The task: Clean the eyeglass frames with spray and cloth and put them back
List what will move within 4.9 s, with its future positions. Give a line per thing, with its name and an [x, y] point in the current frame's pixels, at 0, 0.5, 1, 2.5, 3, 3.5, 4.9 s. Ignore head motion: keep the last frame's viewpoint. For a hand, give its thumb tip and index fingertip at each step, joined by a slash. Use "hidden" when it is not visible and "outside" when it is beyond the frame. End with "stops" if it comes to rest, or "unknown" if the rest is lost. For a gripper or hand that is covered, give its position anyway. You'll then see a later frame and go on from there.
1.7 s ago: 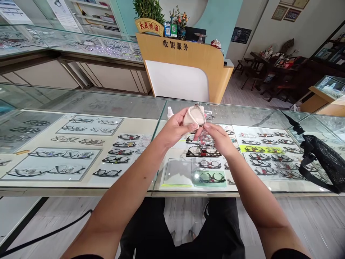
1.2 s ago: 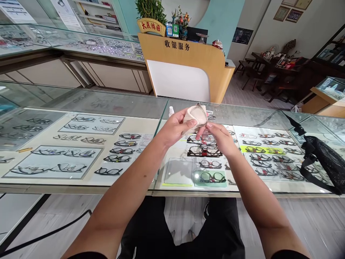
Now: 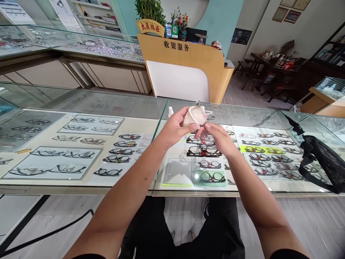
beige cleaning cloth: [195, 117] [194, 119] [193, 119] [203, 131] [204, 132] [203, 132] [202, 128]
clear-framed eyeglasses: [202, 122] [202, 121] [200, 122] [211, 114] stops
left hand: [204, 126]/[200, 115] [197, 114]/[197, 114] [193, 108]/[195, 117] [205, 120]/[206, 129] [204, 120]/[207, 125] [205, 119]/[208, 125] [212, 131]/[208, 127]
right hand: [204, 124]/[197, 139] [203, 123]/[196, 138] [199, 125]/[193, 139] [214, 115]/[200, 120] [215, 115]/[202, 119] [214, 116]/[200, 121] [213, 115]/[200, 116]

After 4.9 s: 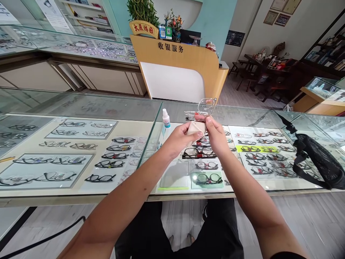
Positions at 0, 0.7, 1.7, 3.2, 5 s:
left hand: [206, 133]/[202, 128] [202, 122]/[200, 127] [207, 128]/[202, 124] [200, 123]/[201, 127] [207, 131]/[203, 124]

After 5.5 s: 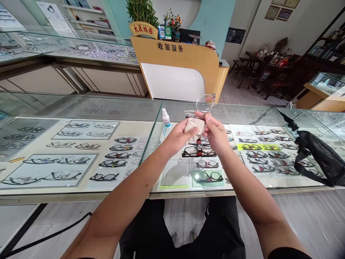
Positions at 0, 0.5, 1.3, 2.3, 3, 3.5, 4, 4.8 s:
beige cleaning cloth: [195, 127] [186, 126] [148, 118] [138, 135] stops
clear-framed eyeglasses: [203, 113] [209, 112] [219, 110] [211, 133] [204, 121] [191, 110] [196, 53] [199, 58]
left hand: [203, 126]/[201, 125] [188, 112]/[191, 123] [156, 122]/[152, 122] [207, 146]/[199, 109] [201, 131]/[188, 108] [187, 116]/[171, 99] [187, 61]/[166, 27] [193, 70]/[168, 21]

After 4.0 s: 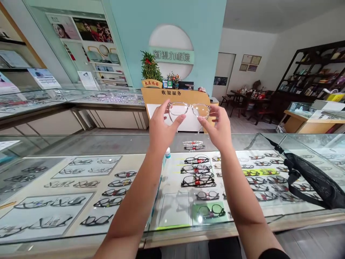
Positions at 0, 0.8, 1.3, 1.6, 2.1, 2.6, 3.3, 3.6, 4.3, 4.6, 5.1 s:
clear-framed eyeglasses: [189, 110] [191, 114] stops
left hand: [184, 115]/[172, 99] [188, 120]/[174, 102] [189, 120]/[175, 102] [189, 120]/[177, 107] [189, 121]/[178, 109] [188, 122]/[175, 104] [190, 122]/[177, 104] [189, 122]/[175, 103] [189, 122]/[174, 105] [189, 122]/[175, 106] [191, 123]/[173, 103]
right hand: [199, 117]/[208, 106] [203, 123]/[205, 111] [203, 123]/[205, 112] [205, 121]/[211, 108] [204, 121]/[213, 104] [204, 123]/[213, 104] [204, 124]/[210, 106] [204, 124]/[211, 106] [206, 124]/[211, 104] [205, 124]/[212, 104] [212, 113]/[208, 109]

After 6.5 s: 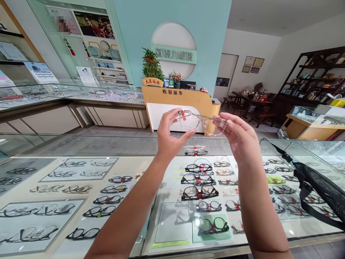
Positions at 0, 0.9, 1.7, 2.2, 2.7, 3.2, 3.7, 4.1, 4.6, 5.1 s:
clear-framed eyeglasses: [202, 122] [204, 135] [201, 125] [205, 144] [195, 148] stops
black-framed eyeglasses: [196, 153] [196, 153] [196, 153] [196, 153] [196, 153] [196, 153] [201, 150] [214, 142] [195, 169] [187, 169]
left hand: [194, 130]/[181, 110] [202, 145]/[198, 117] [206, 131]/[202, 135] [198, 146]/[199, 148] [195, 158]/[194, 162] [198, 155]/[197, 160] [199, 153]/[199, 157] [200, 140]/[206, 144] [190, 163]/[194, 161] [190, 163]/[188, 164]
right hand: [226, 121]/[218, 115] [209, 139]/[209, 142] [203, 133]/[198, 132] [217, 128]/[215, 136] [218, 122]/[230, 144] [219, 122]/[230, 148] [211, 126]/[219, 152] [208, 129]/[217, 154] [192, 162]/[194, 164] [189, 167]/[193, 166]

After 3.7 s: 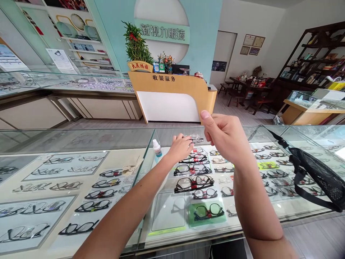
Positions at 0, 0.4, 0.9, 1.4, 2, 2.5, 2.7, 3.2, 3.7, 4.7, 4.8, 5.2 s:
black-framed eyeglasses: [193, 141] hidden [164, 223] [146, 208] hidden [141, 219] [147, 203] [151, 197] [138, 207] [129, 190] [128, 190] [139, 182]
left hand: [193, 143]/[193, 147] [191, 130]/[199, 134] [181, 156]/[186, 154] [181, 155]/[180, 156] [182, 156]/[181, 155] [179, 154]/[177, 156] [176, 153]/[175, 154] [176, 153]/[175, 155] [178, 153]/[175, 156] [168, 147]/[163, 150] [167, 147]/[163, 150] [171, 149]/[169, 151]
right hand: [199, 111]/[211, 143] [197, 117]/[209, 146] [184, 155]/[186, 156] [179, 160]/[185, 159] [181, 160]/[188, 161] [185, 154]/[190, 157] [194, 146]/[199, 149] [203, 141]/[208, 141] [188, 158]/[186, 158] [192, 149]/[198, 152] [192, 149]/[198, 152] [196, 148]/[202, 155]

